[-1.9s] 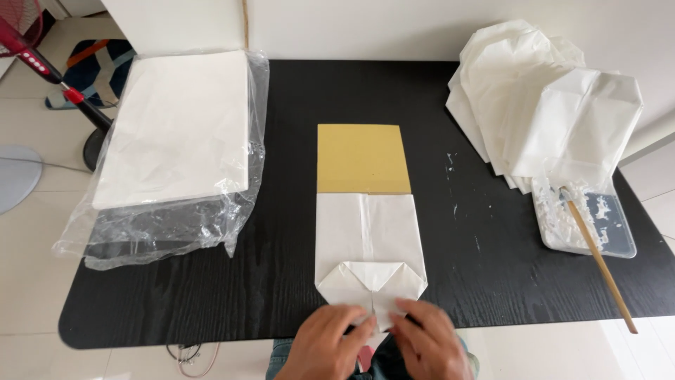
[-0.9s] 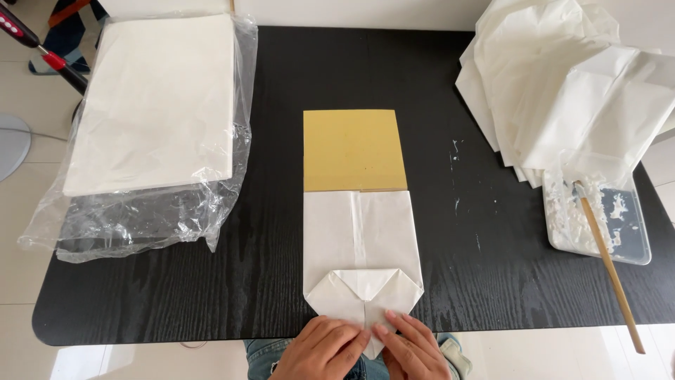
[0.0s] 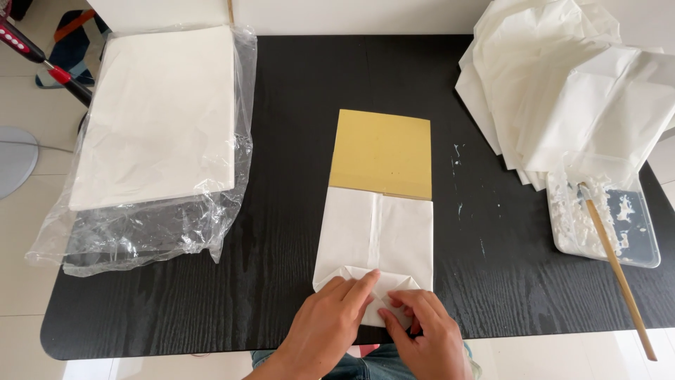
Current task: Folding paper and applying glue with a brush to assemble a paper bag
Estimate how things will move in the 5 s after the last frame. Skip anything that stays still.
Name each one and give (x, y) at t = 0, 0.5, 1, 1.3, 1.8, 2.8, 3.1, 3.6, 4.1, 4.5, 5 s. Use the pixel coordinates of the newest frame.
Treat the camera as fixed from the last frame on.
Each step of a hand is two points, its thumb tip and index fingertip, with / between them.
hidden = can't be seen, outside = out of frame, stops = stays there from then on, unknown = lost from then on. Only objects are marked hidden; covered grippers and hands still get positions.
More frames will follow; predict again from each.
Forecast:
white paper bag with yellow cardboard insert: (378, 222) (370, 207) (366, 185) (359, 181) (357, 174) (383, 151) (367, 151) (356, 161) (355, 165) (371, 169) (364, 167)
wooden-handled glue brush: (615, 267) (615, 267) (615, 267) (615, 267) (615, 267) (615, 267) (617, 268) outside outside (601, 252) (501, 265)
left hand: (369, 298)/(376, 268) (372, 275)/(366, 229) (376, 255)/(360, 211) (379, 251)/(357, 207) (380, 243)/(360, 201) (384, 228)/(369, 181) (351, 249)/(349, 232) (327, 251)/(334, 244) (324, 256)/(329, 252) (343, 264)/(338, 219) (366, 279)/(340, 213)
right hand: (386, 310)/(389, 296) (383, 291)/(387, 281) (394, 272)/(400, 252) (360, 273)/(389, 242) (367, 282)/(415, 242) unknown

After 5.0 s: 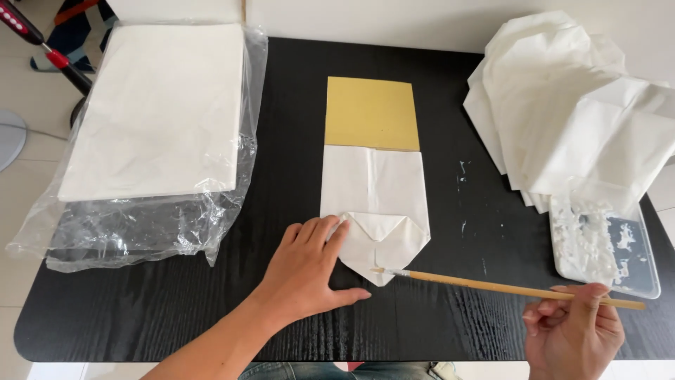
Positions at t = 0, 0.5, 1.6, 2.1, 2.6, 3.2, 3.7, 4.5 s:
wooden-handled glue brush: (506, 288) (499, 278) (498, 254) (500, 262) (499, 282) (502, 281) (503, 278) (498, 273)
left hand: (367, 294)/(345, 223) (354, 289)/(353, 225) (348, 292)/(351, 223) (354, 289)/(355, 217) (366, 290)/(354, 220) stops
right hand: (605, 283)/(555, 303) (596, 271)/(544, 286) (601, 240)/(560, 248) (580, 250)/(557, 250) (585, 284)/(571, 282) (597, 288)/(573, 287) (606, 283)/(580, 285) (585, 271)/(563, 278)

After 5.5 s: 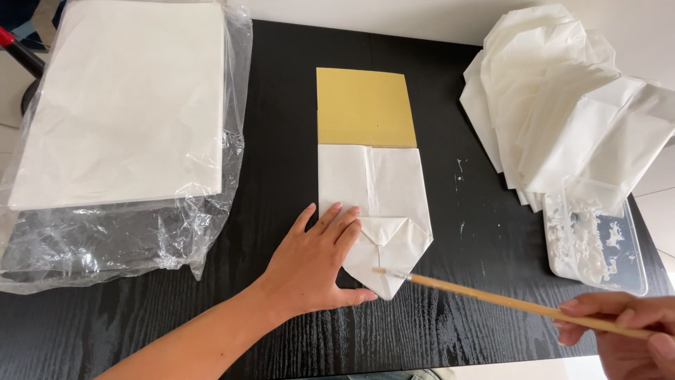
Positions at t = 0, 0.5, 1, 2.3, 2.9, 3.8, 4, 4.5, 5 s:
wooden-handled glue brush: (525, 306) (513, 318) (527, 321) (530, 313) (528, 303) (534, 302) (538, 299) (522, 294) (545, 304)
right hand: (657, 332)/(623, 326) (598, 336)/(580, 338) (623, 333)/(599, 334) (617, 311)/(598, 318) (609, 302)/(589, 309) (620, 302)/(602, 308) (627, 298)/(611, 306) (605, 286)/(589, 296) (635, 313)/(617, 323)

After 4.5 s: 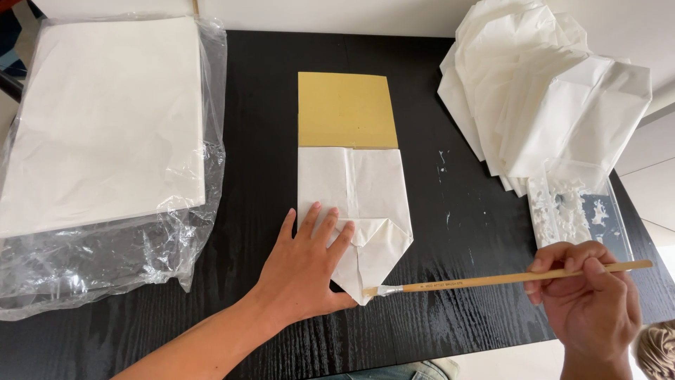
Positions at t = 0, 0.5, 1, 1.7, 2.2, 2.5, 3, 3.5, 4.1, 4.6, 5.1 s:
white paper bag with yellow cardboard insert: (351, 182) (350, 181) (342, 186) (343, 186) (340, 187) (338, 187) (340, 186) (339, 188) (339, 186) (348, 153) (351, 152)
wooden-handled glue brush: (506, 279) (527, 287) (526, 339) (523, 348) (514, 364) (526, 352) (508, 371) (506, 372) (535, 359) (573, 293) (559, 296)
left hand: (360, 303)/(350, 225) (357, 305)/(352, 227) (359, 305)/(357, 233) (360, 306)/(368, 238) (368, 311)/(368, 242) (364, 312)/(367, 242) (367, 313)/(367, 240) (369, 315)/(367, 241) (371, 312)/(368, 237) (406, 258)/(389, 193) (413, 253)/(391, 195)
right hand: (585, 265)/(570, 276) (614, 288)/(596, 300) outside outside outside outside outside outside (577, 376)/(565, 374) (587, 294)/(582, 293) (570, 297)/(569, 299)

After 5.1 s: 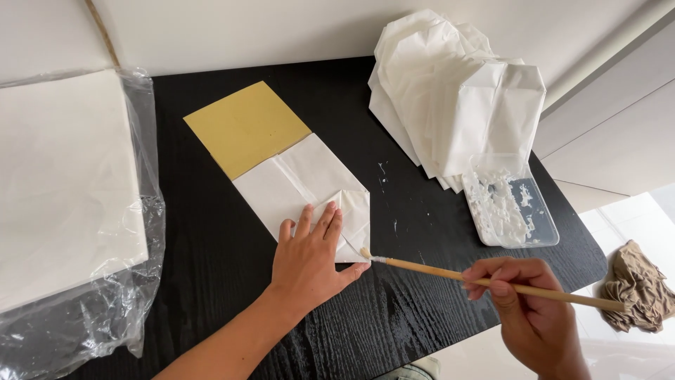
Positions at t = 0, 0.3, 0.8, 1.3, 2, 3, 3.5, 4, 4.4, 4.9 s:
wooden-handled glue brush: (488, 283) (504, 264) (491, 273) (485, 255) (490, 252) (510, 253) (500, 259) (472, 253) (465, 236) (464, 225)
right hand: (497, 282)/(497, 283) (513, 264)/(511, 266) (497, 269)/(498, 271) (491, 255)/(492, 258) (494, 250)/(494, 253) (513, 249)/(511, 252) (504, 256)/(502, 258) (483, 248)/(480, 252) (481, 229)/(478, 233) (480, 216)/(477, 216)

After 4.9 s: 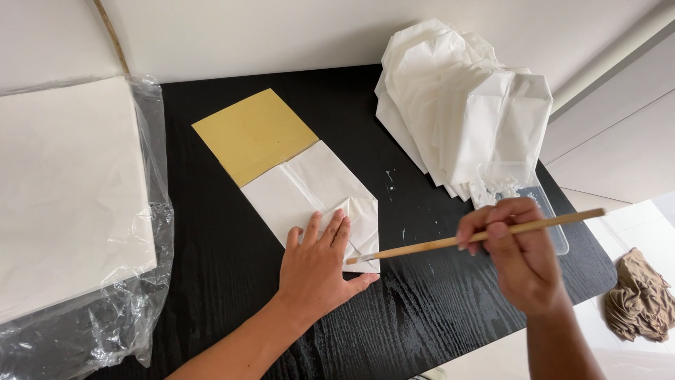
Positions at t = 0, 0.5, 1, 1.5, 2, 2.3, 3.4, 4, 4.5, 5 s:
white paper bag with yellow cardboard insert: (298, 186) (299, 185) (298, 185) (298, 187) (298, 185) (298, 185) (304, 189) (297, 186) (290, 196) (293, 256)
wooden-handled glue brush: (477, 236) (467, 234) (469, 230) (477, 227) (479, 228) (475, 225) (556, 263) stops
left hand: (376, 277)/(346, 219) (376, 277)/(346, 218) (376, 277)/(345, 219) (376, 276)/(345, 219) (376, 276)/(345, 218) (376, 276)/(345, 219) (346, 271)/(348, 220) (338, 250)/(319, 215) (304, 257)/(311, 267) (325, 369)/(289, 327)
right hand: (493, 228)/(490, 228) (485, 223)/(480, 225) (487, 215)/(483, 217) (494, 211)/(491, 212) (498, 214)/(495, 214) (498, 212)/(498, 211) (539, 284)/(586, 269) (597, 348)/(611, 337) (344, 271)/(340, 220) outside/(314, 333)

